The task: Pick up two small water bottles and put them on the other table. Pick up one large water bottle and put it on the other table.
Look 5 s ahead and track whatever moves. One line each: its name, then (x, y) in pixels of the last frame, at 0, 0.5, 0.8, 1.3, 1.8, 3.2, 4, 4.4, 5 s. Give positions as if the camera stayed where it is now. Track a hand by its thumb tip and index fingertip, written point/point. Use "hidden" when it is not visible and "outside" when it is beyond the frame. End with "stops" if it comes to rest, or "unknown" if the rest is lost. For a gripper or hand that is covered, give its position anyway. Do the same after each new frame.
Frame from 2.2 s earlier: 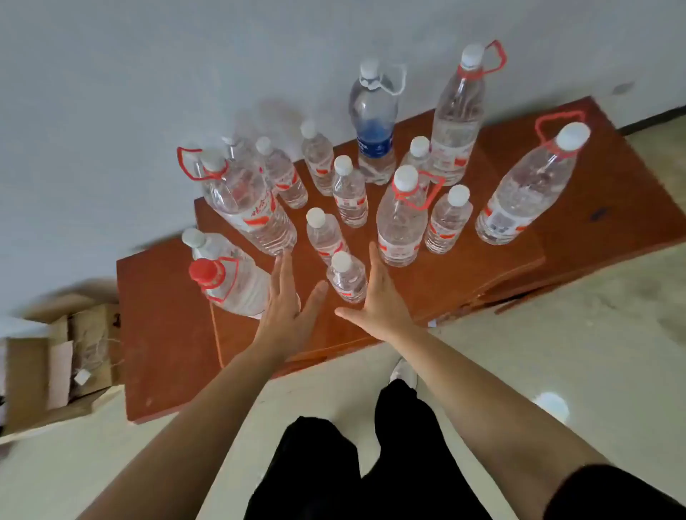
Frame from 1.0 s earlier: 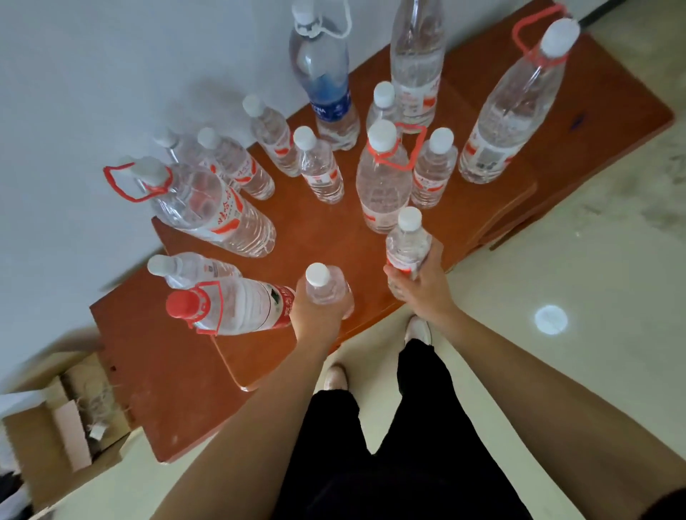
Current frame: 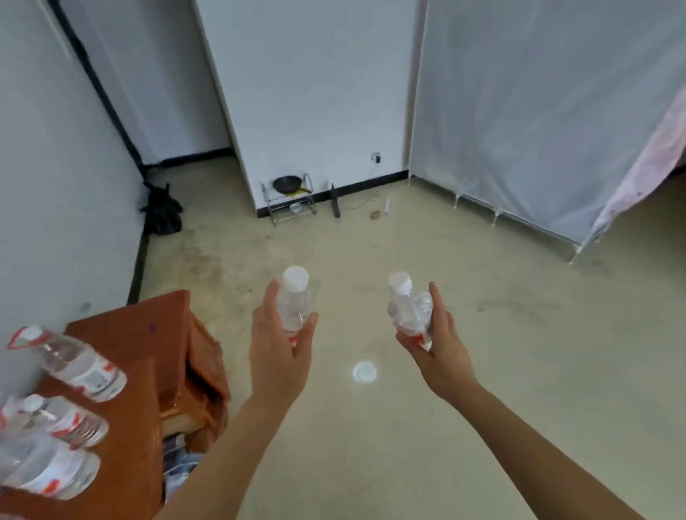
small white-capped water bottle: (295, 308) outside outside outside outside outside outside outside outside
small white-capped water bottle: (411, 311) outside outside outside outside outside outside outside outside
left hand: (311, 314)/(271, 284) outside outside outside outside outside outside outside outside
right hand: (401, 333)/(431, 286) outside outside outside outside outside outside outside outside

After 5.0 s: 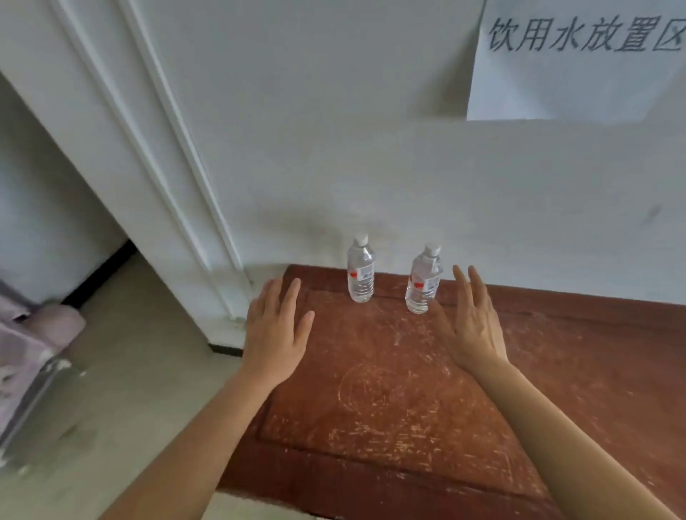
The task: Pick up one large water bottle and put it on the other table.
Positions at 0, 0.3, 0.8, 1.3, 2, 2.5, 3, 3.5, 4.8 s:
left hand: (309, 312)/(293, 282) outside unknown
right hand: (431, 300)/(458, 267) (210, 435)/(230, 372) unknown

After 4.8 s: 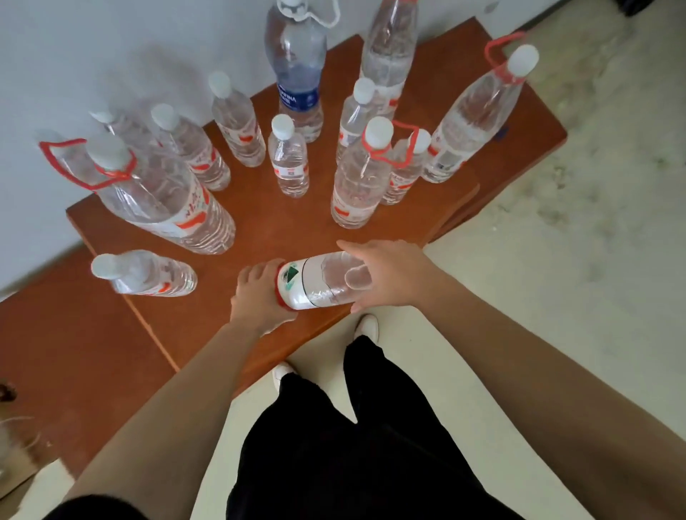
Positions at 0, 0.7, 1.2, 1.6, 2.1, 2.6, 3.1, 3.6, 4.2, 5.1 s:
large red-capped water bottle: (319, 281) (357, 271) (483, 395) outside outside outside hidden hidden hidden hidden
left hand: (299, 318)/(283, 263) (342, 299)/(324, 248) (434, 423)/(468, 367) outside unknown
right hand: (349, 309)/(340, 237) (403, 293)/(408, 229) (490, 478)/(570, 447) outside unknown

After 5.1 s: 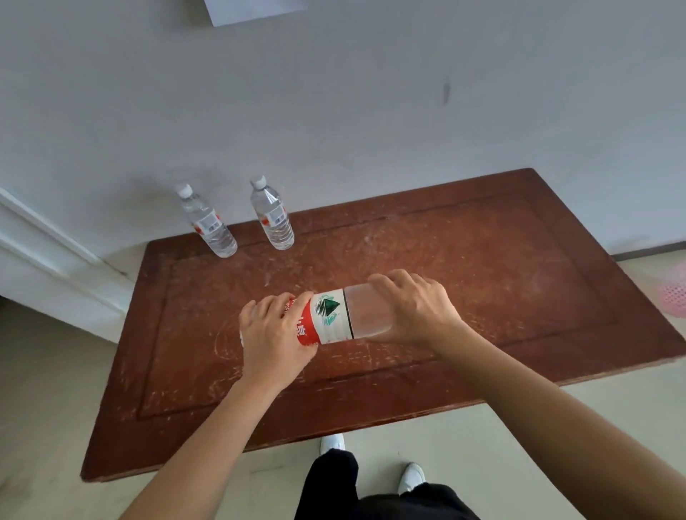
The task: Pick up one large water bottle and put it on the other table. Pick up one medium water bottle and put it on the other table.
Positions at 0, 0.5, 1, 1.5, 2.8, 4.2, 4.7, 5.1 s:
large red-capped water bottle: (338, 314) (337, 229) (314, 196) (290, 195) hidden hidden hidden hidden
left hand: (320, 343)/(305, 296) (336, 263)/(323, 226) (326, 244)/(313, 215) (265, 296)/(261, 288) unknown
right hand: (361, 337)/(370, 275) (339, 235)/(347, 199) (290, 167)/(308, 158) (271, 167)/(296, 157) unknown

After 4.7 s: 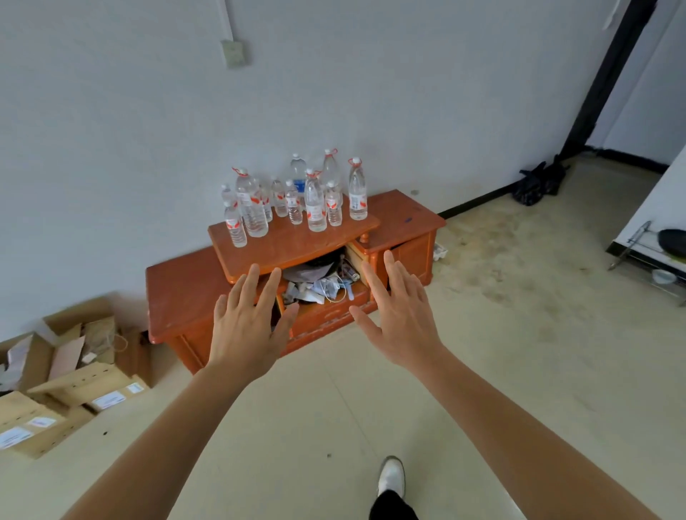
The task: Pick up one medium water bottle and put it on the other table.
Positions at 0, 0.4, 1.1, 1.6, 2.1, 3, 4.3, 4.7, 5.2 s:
tall white-capped water bottle with red handle: (314, 202) (314, 202) (314, 202) (314, 202) (313, 196) (329, 223) (417, 202) (545, 335) hidden
left hand: (293, 303)/(274, 270) (315, 208)/(299, 186) (297, 190)/(284, 180) (310, 205)/(299, 194) (322, 202)/(311, 198) (328, 236)/(326, 225) (401, 215)/(424, 187) (516, 318)/(572, 300) unknown
right hand: (356, 304)/(370, 265) (356, 206)/(365, 180) (309, 170)/(314, 153) (321, 180)/(320, 179) (324, 172)/(324, 169) (338, 224)/(343, 227) (420, 230)/(436, 196) (521, 395)/(601, 372) unknown

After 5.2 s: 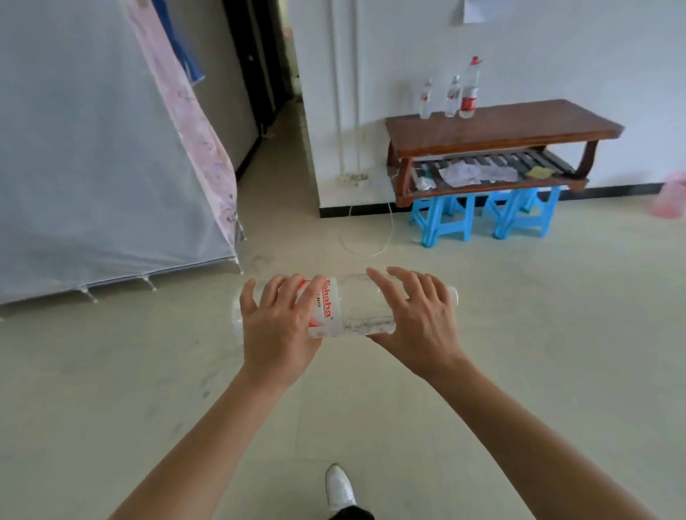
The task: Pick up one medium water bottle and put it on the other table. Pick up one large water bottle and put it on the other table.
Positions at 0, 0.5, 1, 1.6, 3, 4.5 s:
tall white-capped water bottle with red handle: (345, 306) (497, 165) (579, 100) (541, 76) (515, 60) (508, 61)
left hand: (312, 332)/(314, 283) (472, 200)/(479, 171) (539, 139)/(549, 112) (517, 113)/(519, 92) (506, 97)/(497, 89) (469, 81)/(457, 80)
right hand: (363, 334)/(374, 269) (499, 212)/(521, 172) (569, 145)/(582, 110) (536, 110)/(543, 85) (506, 70)/(513, 70) (483, 74)/(475, 70)

